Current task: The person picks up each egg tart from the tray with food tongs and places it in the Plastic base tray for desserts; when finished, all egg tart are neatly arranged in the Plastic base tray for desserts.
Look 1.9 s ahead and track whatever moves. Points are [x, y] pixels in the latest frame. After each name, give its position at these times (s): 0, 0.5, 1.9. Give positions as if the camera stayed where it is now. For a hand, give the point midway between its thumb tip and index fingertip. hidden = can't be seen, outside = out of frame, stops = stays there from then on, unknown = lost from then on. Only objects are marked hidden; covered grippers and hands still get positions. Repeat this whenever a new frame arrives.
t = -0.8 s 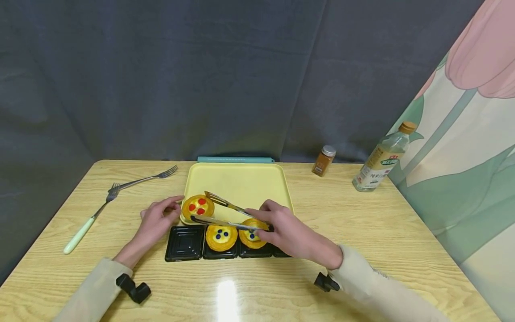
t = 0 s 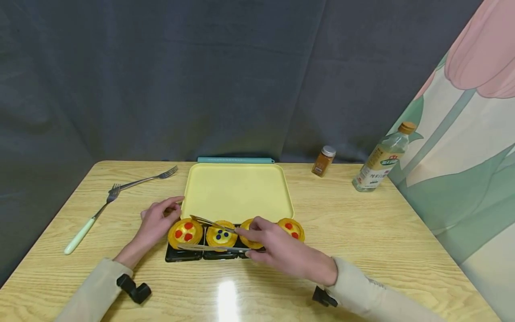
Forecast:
metal food tongs: [226, 240] [225, 242] [327, 208]
right hand: [245, 242] [245, 244] [344, 215]

